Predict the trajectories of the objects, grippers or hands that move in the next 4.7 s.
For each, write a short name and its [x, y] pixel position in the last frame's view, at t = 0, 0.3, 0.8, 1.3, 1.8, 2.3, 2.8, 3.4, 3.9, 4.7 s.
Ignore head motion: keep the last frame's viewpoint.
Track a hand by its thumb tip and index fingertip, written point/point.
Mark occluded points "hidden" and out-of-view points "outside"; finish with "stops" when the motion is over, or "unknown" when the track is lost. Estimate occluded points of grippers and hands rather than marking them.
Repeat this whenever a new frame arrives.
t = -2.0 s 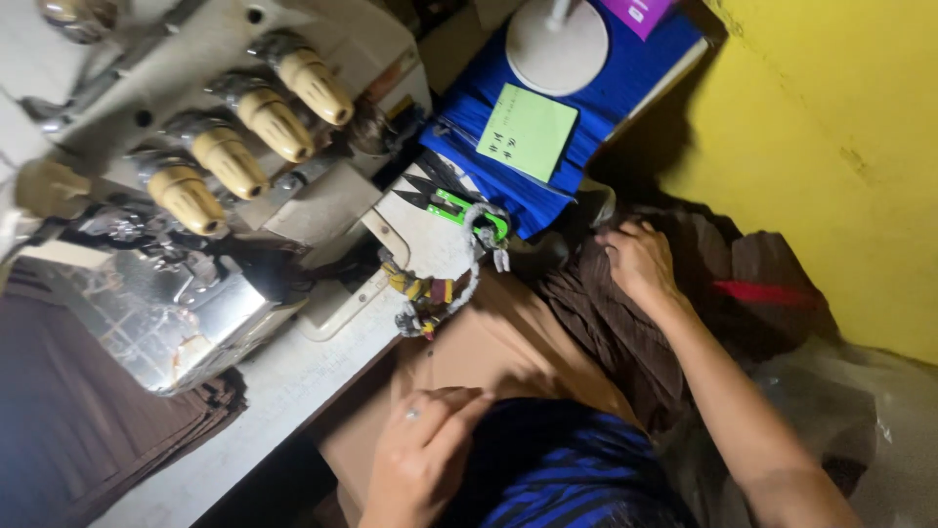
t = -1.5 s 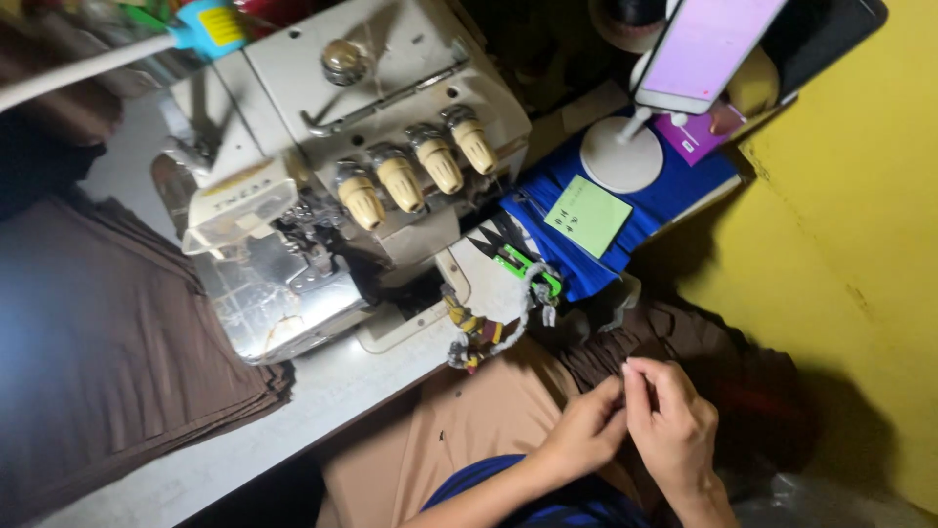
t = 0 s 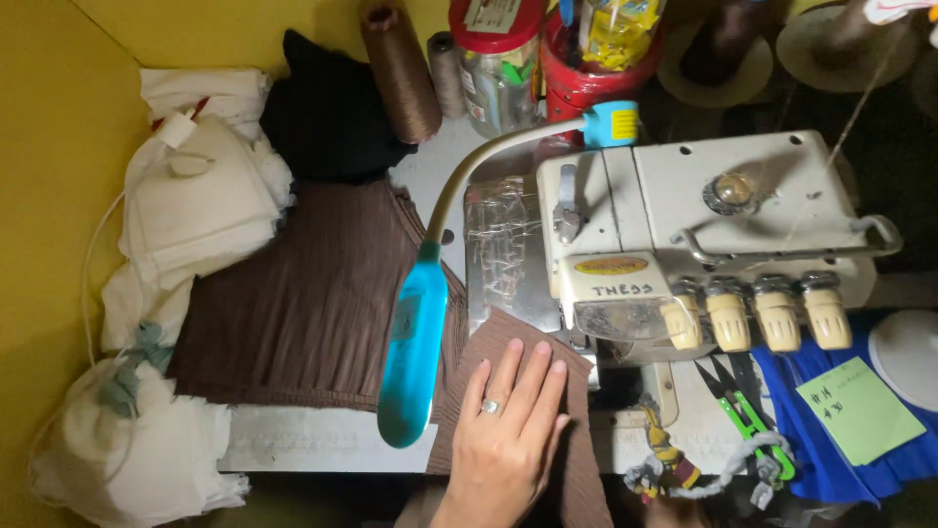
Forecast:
brown ribbed fabric garment piece: [564, 425] [566, 425] [553, 396] [520, 365] [512, 315] [524, 350] [505, 352] [520, 337] [506, 313] [489, 321]
left hand: [566, 413]/[562, 367] [564, 397]/[558, 348] [554, 362]/[550, 306] [531, 243]/[539, 204] [531, 147]/[508, 157] [504, 463]/[497, 468] [553, 439]/[539, 378] [548, 341]/[531, 277] [533, 261]/[513, 200] [409, 232]/[404, 245]

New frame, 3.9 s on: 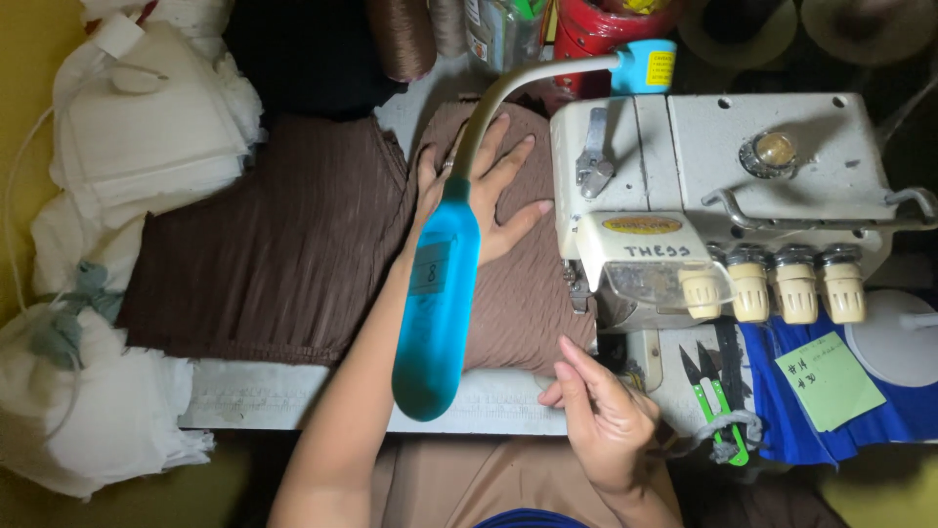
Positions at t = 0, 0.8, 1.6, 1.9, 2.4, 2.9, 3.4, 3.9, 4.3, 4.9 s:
brown ribbed fabric garment piece: [513, 264] [493, 272] [483, 284] [511, 319] [448, 302] [534, 345] [543, 351] [526, 353] [536, 349] [522, 344]
left hand: [544, 210]/[527, 140] [405, 168]/[398, 184] [572, 367]/[588, 321] [554, 271]/[532, 264] [138, 188]/[118, 178] [527, 321]/[560, 299] [592, 317]/[579, 314] [594, 380]/[589, 376] [580, 312]/[570, 308] [584, 298]/[550, 291]
right hand: [566, 366]/[564, 341] [503, 362]/[502, 349] [600, 404]/[588, 365] [563, 384]/[554, 363] [558, 401]/[552, 392] [553, 409]/[560, 383] [585, 399]/[580, 366] [637, 372]/[579, 361] [621, 381]/[572, 370] [564, 401]/[573, 416]

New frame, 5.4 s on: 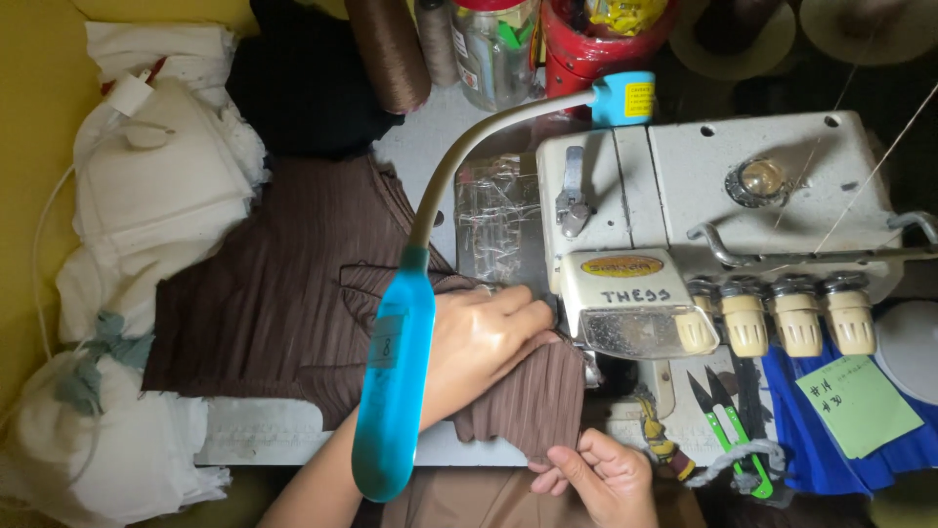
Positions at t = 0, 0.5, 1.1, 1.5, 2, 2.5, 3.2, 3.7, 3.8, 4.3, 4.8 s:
brown ribbed fabric garment piece: [513, 384] [462, 351] [461, 320] [388, 301] [387, 305] [351, 341] [340, 351] [363, 308] [296, 318] [312, 334] [303, 368]
green thread snips on a braided cord: [727, 428] [727, 428] [727, 428] [717, 407] [725, 423] [651, 434] [599, 397] [680, 443] [742, 451] [762, 412] [761, 413]
left hand: [549, 332]/[527, 331] [581, 413]/[579, 353] [559, 377]/[524, 338] [539, 300]/[535, 235] [444, 218]/[437, 219] [409, 293]/[407, 303] [396, 322]/[404, 337] [378, 355]/[334, 278] [236, 359]/[210, 342] [376, 462]/[377, 395] [421, 465]/[425, 455]
right hand: [555, 449]/[560, 476] [583, 457]/[579, 485] [582, 391]/[582, 439] [700, 412]/[704, 413] [719, 453]/[737, 435] [606, 465]/[645, 419] [585, 437]/[595, 419] [675, 486]/[684, 454] [726, 489]/[748, 453] [738, 423]/[786, 405] [535, 524]/[530, 488]

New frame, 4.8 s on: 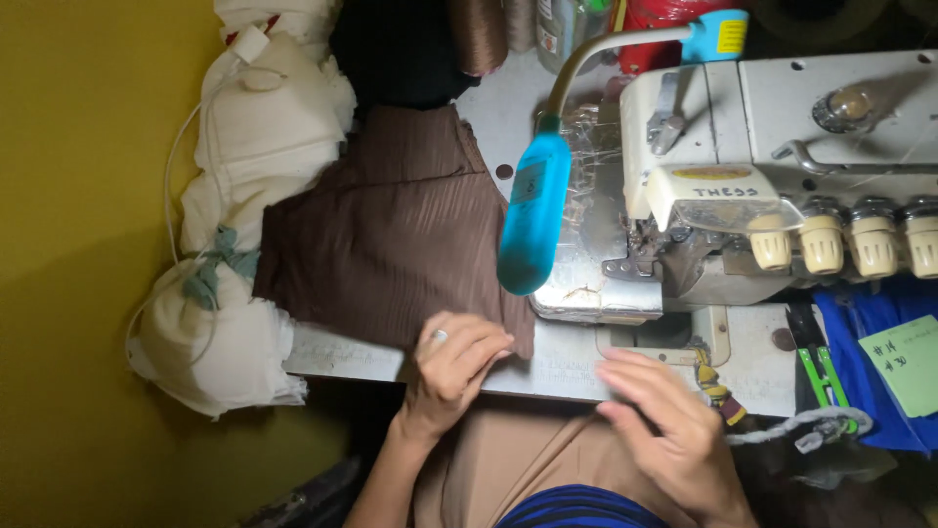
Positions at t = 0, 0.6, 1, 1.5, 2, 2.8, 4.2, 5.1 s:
brown ribbed fabric garment piece: [410, 257] [589, 348] [617, 344] [619, 338] [595, 298] [581, 276] [601, 270] [581, 247]
left hand: [504, 348]/[506, 344] [590, 219]/[587, 226] [630, 290]/[618, 260] [623, 291]/[626, 243] [620, 231]/[614, 173] [585, 89]/[551, 86] [620, 299]/[605, 237] [600, 151]/[583, 99]
right hand: [601, 407]/[599, 375] [614, 433]/[601, 416] [630, 443]/[615, 437] [639, 430]/[622, 434] [627, 415]/[614, 431] [648, 348]/[614, 329] [640, 378]/[629, 372] [626, 350]/[635, 320]

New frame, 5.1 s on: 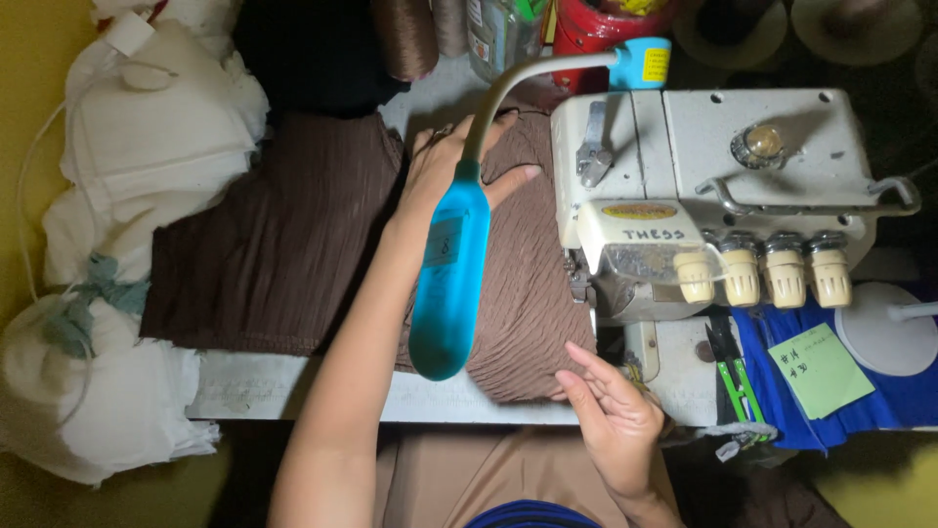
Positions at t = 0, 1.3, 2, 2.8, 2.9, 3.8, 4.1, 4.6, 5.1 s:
brown ribbed fabric garment piece: [516, 271] [499, 284] [497, 280] [449, 295] [451, 306] [528, 335] [524, 330] [530, 337] [500, 338]
left hand: [532, 171]/[514, 115] [430, 223]/[434, 186] [541, 312]/[558, 278] [198, 230]/[185, 219] [323, 262]/[341, 243] [579, 302]/[559, 307] [596, 319]/[570, 318] [592, 298]/[558, 294] [550, 290]/[538, 289]
right hand: [563, 379]/[571, 347] [545, 374]/[533, 351] [566, 382]/[572, 390] [565, 386]/[562, 374] [563, 388]/[560, 364] [567, 392]/[567, 358] [620, 372]/[563, 349] [562, 383]/[555, 370] [541, 401]/[550, 393]

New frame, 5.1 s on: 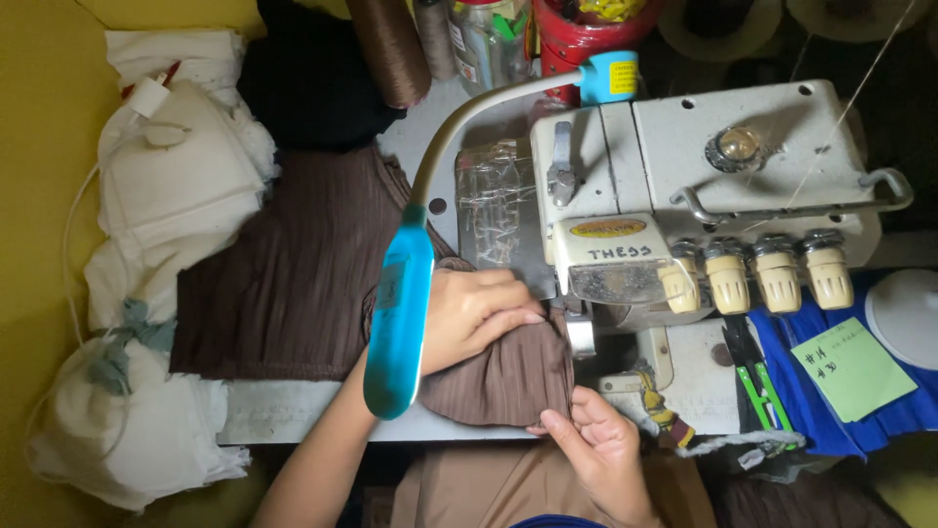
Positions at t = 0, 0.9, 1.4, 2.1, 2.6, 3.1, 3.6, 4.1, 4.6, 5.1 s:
brown ribbed fabric garment piece: [498, 359] [477, 326] [481, 307] [458, 254] [424, 293] [426, 309] [468, 332] outside [539, 473] [522, 477]
green thread snips on a braided cord: [753, 378] [753, 378] [753, 378] [753, 378] [743, 401] [550, 311] [740, 401] [727, 396] stops
left hand: [536, 313]/[527, 311] [585, 386]/[582, 325] [558, 361]/[543, 340] [521, 242]/[531, 199] [453, 270]/[441, 223] [458, 307]/[430, 243] [514, 407]/[515, 395] outside outside [310, 489]/[330, 445]
right hand: [549, 419]/[558, 410] [574, 434]/[604, 382] [573, 404]/[578, 372] [675, 382]/[679, 359] [752, 405]/[760, 393] [558, 318]/[562, 328] [730, 414]/[755, 385] [686, 522]/[635, 490] [729, 369]/[734, 364] [746, 475]/[711, 451]

